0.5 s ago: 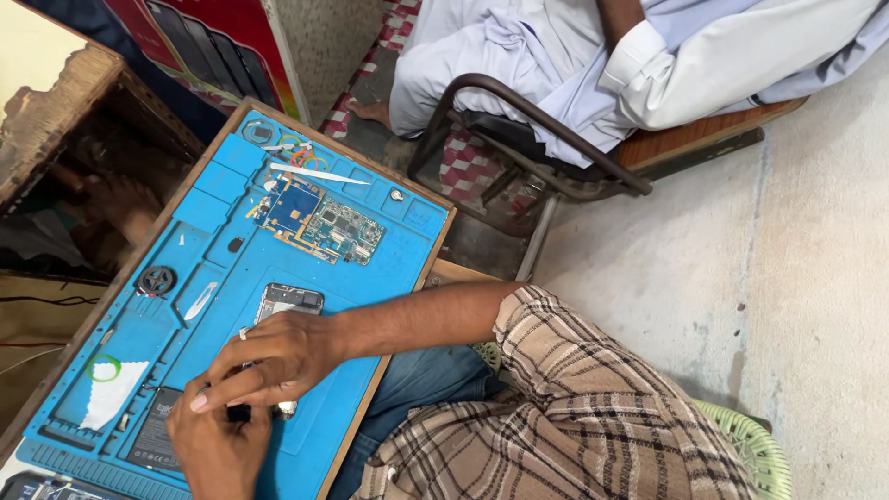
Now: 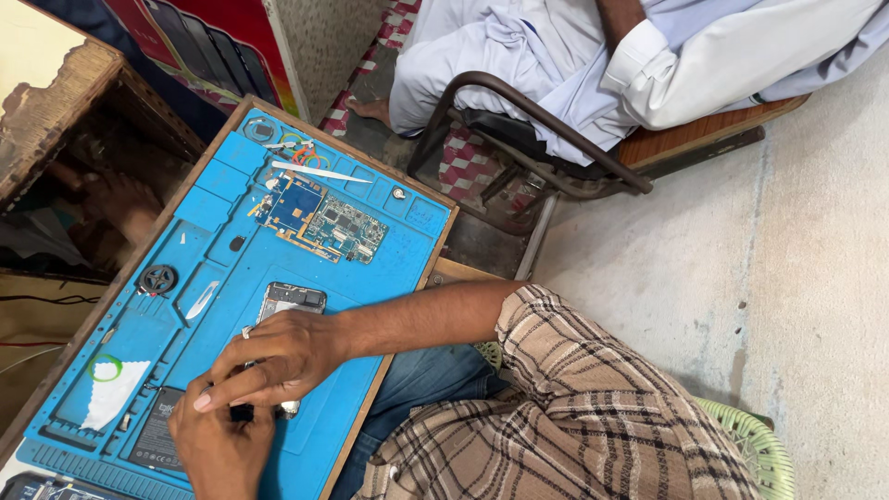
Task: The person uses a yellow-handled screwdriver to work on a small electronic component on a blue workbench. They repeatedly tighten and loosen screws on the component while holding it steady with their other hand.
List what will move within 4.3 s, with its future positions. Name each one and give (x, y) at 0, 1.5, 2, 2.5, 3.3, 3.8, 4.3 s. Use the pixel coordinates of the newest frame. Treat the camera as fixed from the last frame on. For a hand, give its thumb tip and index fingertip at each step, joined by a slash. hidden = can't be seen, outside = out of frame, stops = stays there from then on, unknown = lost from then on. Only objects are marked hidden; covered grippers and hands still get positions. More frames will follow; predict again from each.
yellow-handled screwdriver: hidden hidden hidden (269, 318) (245, 268) (270, 283) (283, 268)
left hand: (267, 391)/(237, 369) (263, 390)/(236, 371) (262, 375)/(225, 349) (255, 393)/(213, 364) (258, 386)/(214, 357) (192, 457)/(121, 444) outside
right hand: (236, 406)/(209, 403) (234, 401)/(207, 401) (231, 387)/(201, 381) (226, 390)/(204, 388) (213, 354)/(159, 350) (267, 342)/(239, 323) (339, 183)/(339, 160)

